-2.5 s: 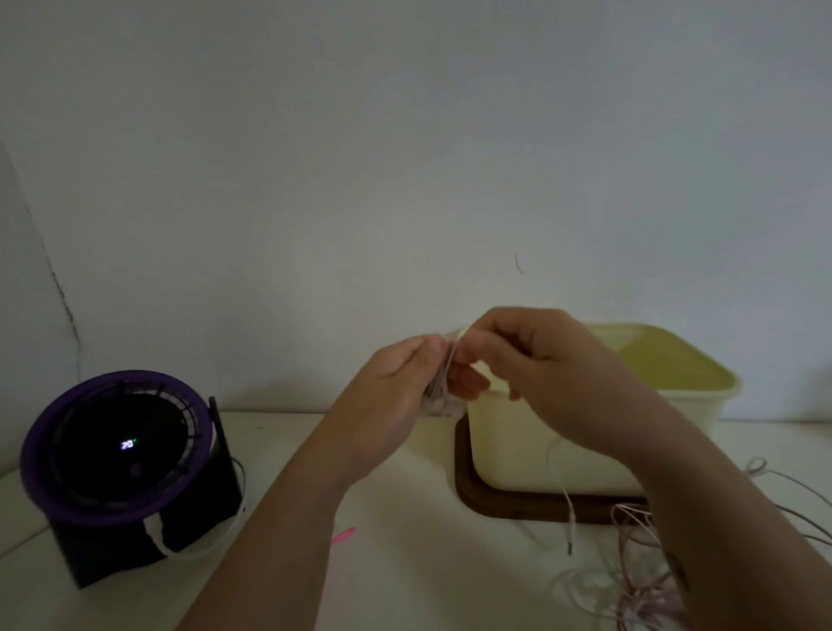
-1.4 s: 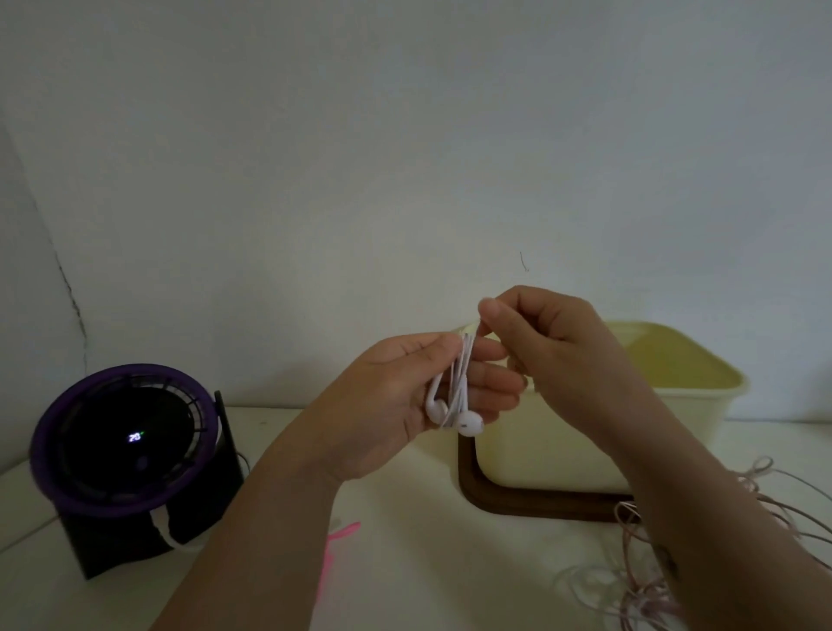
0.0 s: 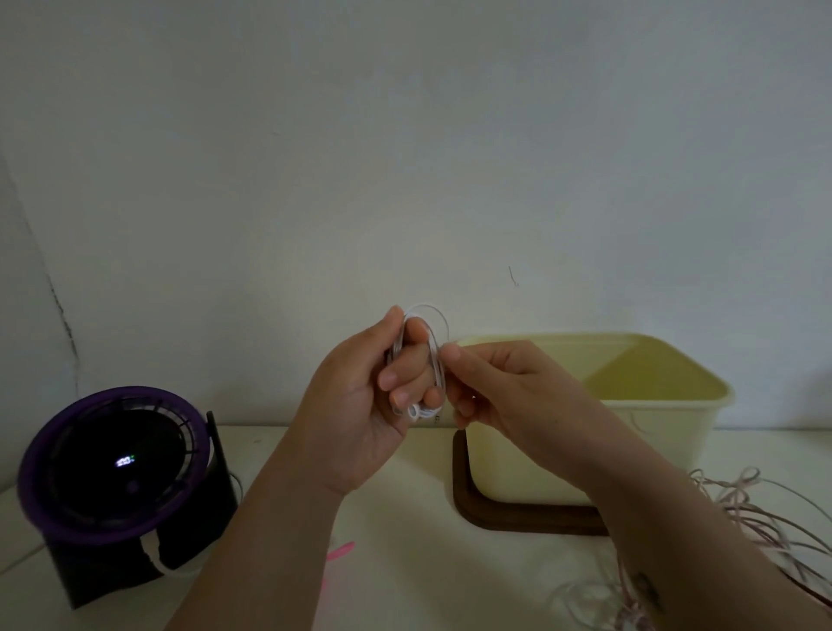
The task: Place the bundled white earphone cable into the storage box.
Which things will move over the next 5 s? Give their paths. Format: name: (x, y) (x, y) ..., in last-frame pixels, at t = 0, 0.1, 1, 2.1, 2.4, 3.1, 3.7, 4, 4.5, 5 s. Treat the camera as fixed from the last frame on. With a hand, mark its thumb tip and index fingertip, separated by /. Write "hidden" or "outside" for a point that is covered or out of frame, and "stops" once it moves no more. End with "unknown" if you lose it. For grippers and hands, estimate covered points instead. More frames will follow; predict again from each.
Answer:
white earphone cable: (419, 364) (420, 367) (424, 371) (452, 378) (452, 379) (465, 394) (283, 525) (236, 523) (282, 570) (301, 565)
left hand: (404, 304)/(428, 340) (403, 311)/(435, 347) (421, 319)/(427, 366) (438, 331)/(480, 355) (441, 339)/(479, 374) (473, 369)/(516, 357) (288, 525)/(282, 579) (239, 527)/(262, 553) (292, 571)/(264, 629) (298, 580)/(292, 621)
right hand: (438, 344)/(443, 402) (435, 348)/(427, 393) (431, 377)/(424, 388) (443, 354)/(446, 366) (442, 350)/(447, 374) (480, 377)/(468, 360) (293, 517)/(291, 504) (343, 511)/(326, 497) (327, 599)/(309, 594) (301, 616)/(308, 615)

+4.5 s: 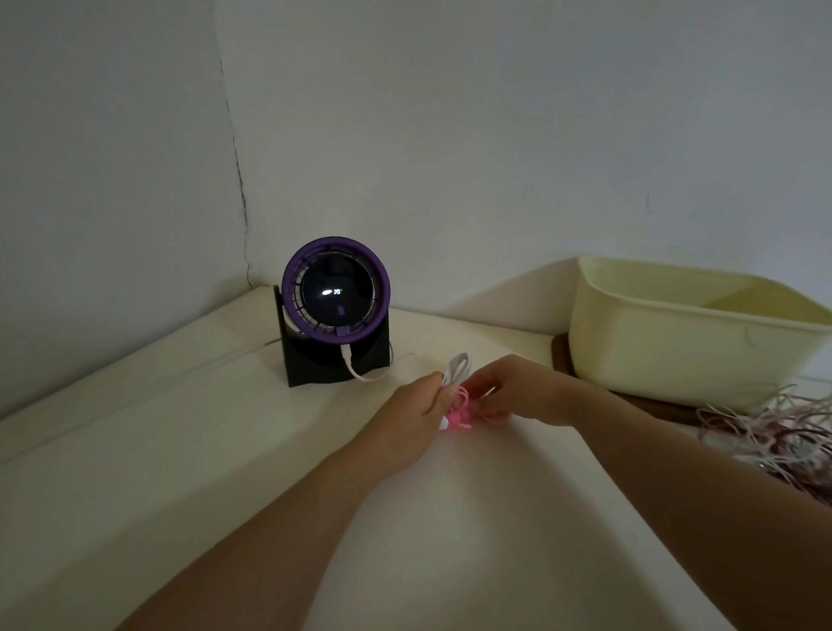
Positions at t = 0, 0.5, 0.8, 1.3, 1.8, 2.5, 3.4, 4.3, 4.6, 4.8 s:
white earphone cable: (452, 380) (461, 382) (462, 383) (444, 341) (649, 231) (715, 229) (672, 297) stops
pink cable tie: hidden (475, 410) (481, 405) (522, 369) (674, 257) (736, 263) (727, 323) (673, 321) (671, 323) (678, 316)
left hand: (456, 384)/(442, 410) (460, 390)/(453, 415) (467, 387)/(457, 415) (444, 337)/(456, 363) (672, 217)/(662, 264) (736, 222)/(706, 267) (686, 296)/(680, 332) (676, 309)/(695, 335) (667, 293)/(700, 333) (671, 281)/(679, 313)
right hand: (471, 412)/(456, 407) (455, 416)/(461, 416) (464, 415)/(467, 408) (514, 361)/(509, 347) (651, 247)/(661, 232) (720, 255)/(724, 255) (703, 296)/(705, 293) (660, 284)/(657, 285) (658, 281)/(647, 276) (686, 265)/(663, 252)

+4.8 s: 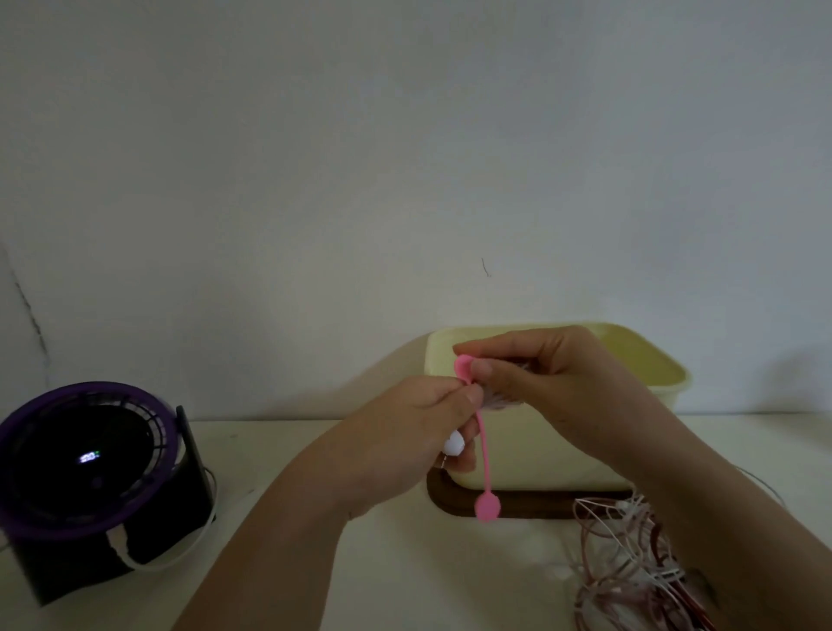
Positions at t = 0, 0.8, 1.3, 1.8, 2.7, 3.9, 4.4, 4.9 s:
white earphone cable: (478, 409) (508, 383) (484, 387) (430, 331) (481, 401) (495, 377) (460, 350) (474, 392)
pink cable tie: (482, 436) (491, 384) (484, 368) (425, 333) (479, 379) (490, 359) (489, 342) (498, 399)
left hand: (479, 381)/(479, 434) (495, 372)/(491, 392) (482, 367)/(477, 389) (420, 314)/(448, 323) (477, 392)/(479, 387) (467, 361)/(487, 353) (483, 347)/(488, 335) (507, 352)/(504, 392)
right hand: (474, 370)/(452, 355) (500, 393)/(475, 388) (481, 360)/(478, 356) (447, 368)/(438, 355) (481, 392)/(483, 379) (506, 361)/(476, 344) (493, 347)/(477, 342) (502, 351)/(470, 319)

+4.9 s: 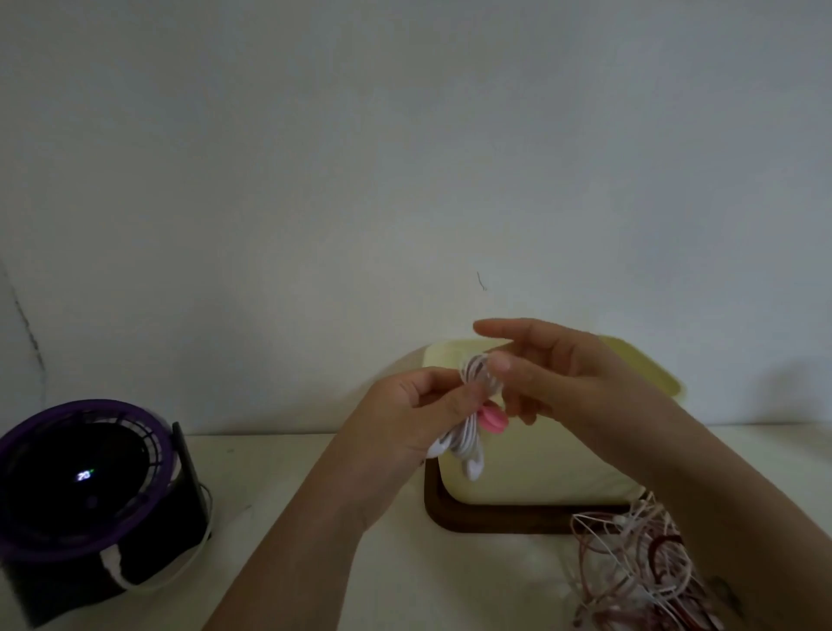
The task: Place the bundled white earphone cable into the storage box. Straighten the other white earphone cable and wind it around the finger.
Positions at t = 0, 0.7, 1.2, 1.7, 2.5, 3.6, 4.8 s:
white earphone cable: (468, 410) (522, 357) hidden hidden hidden hidden hidden
pink cable tie: (491, 416) (530, 347) hidden hidden hidden hidden hidden
white earphone cable: hidden hidden hidden (649, 591) (548, 526) outside (579, 156)
tangled pile of earphone cables: (640, 570) (640, 570) (640, 570) outside outside (661, 620) (621, 592)
left hand: (500, 370)/(498, 409) (486, 419)/(494, 387) (504, 440)/(518, 408) (617, 630)/(653, 609) (472, 467)/(503, 459) (645, 114)/(680, 100) (390, 49)/(442, 198)
right hand: (494, 369)/(464, 336) (538, 344)/(534, 342) (565, 393)/(549, 390) outside/(697, 601) (787, 534)/outside outside (806, 238)/(737, 267)

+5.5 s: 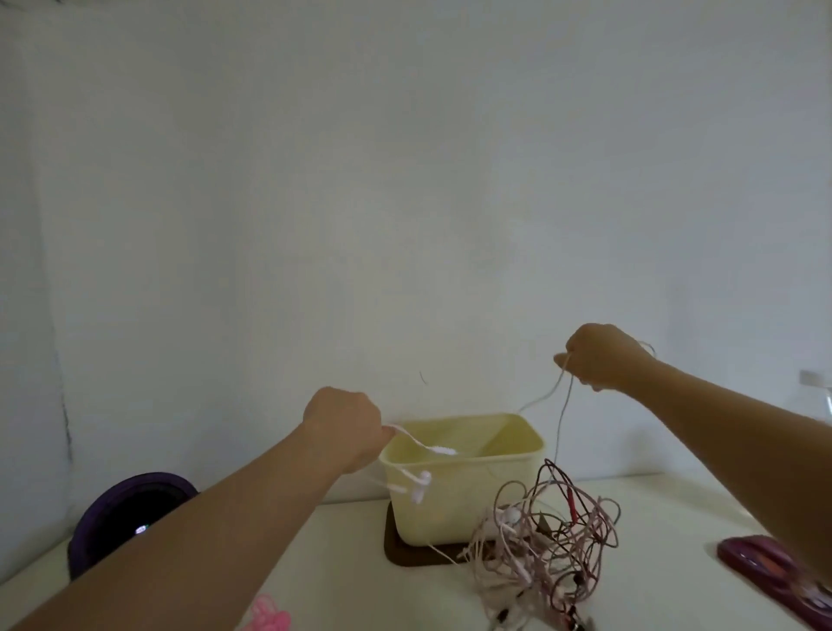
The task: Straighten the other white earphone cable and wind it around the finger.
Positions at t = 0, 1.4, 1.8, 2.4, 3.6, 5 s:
white earphone cable: (445, 451) (403, 448) (323, 484) (291, 518) (399, 392) (358, 470)
tangled pile of earphone cables: (539, 549) (445, 552) stops
left hand: (405, 416)/(355, 437) (374, 307)/(381, 337) (307, 342)/(309, 373) (276, 417)/(291, 424) (381, 417)/(371, 432) (362, 434)/(387, 446)
right hand: (556, 352)/(573, 370) (429, 305)/(473, 334) (341, 340)/(371, 373) (347, 515)/(342, 520) (409, 386)/(407, 415) (381, 410)/(378, 432)

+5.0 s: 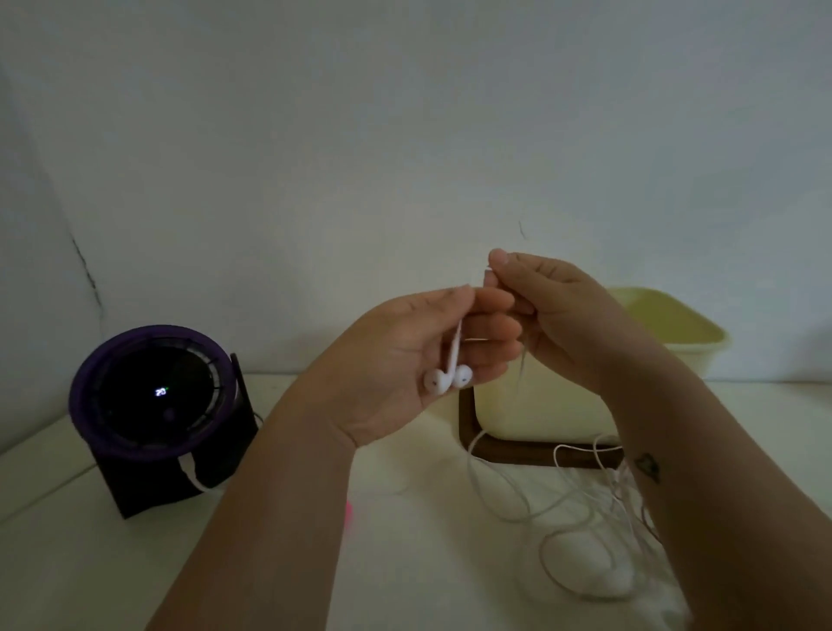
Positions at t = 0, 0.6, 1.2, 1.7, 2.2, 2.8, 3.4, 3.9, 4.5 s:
white earphone cable: (456, 349) (486, 345) (503, 344) (434, 312) (437, 328) (479, 341) (486, 371) (436, 311) (458, 345)
left hand: (471, 290)/(519, 314) (497, 314)/(538, 320) (514, 340)/(548, 332) (430, 277)/(458, 258) (442, 309)/(458, 288) (484, 326)/(511, 331) (502, 322)/(539, 352) (429, 277)/(453, 253) (452, 297)/(493, 316)
right hand: (494, 256)/(486, 293) (502, 265)/(507, 317) (522, 240)/(523, 282) (446, 322)/(451, 363) (449, 348)/(465, 376) (470, 317)/(475, 325) (488, 297)/(487, 307) (438, 353)/(442, 388) (461, 354)/(497, 385)

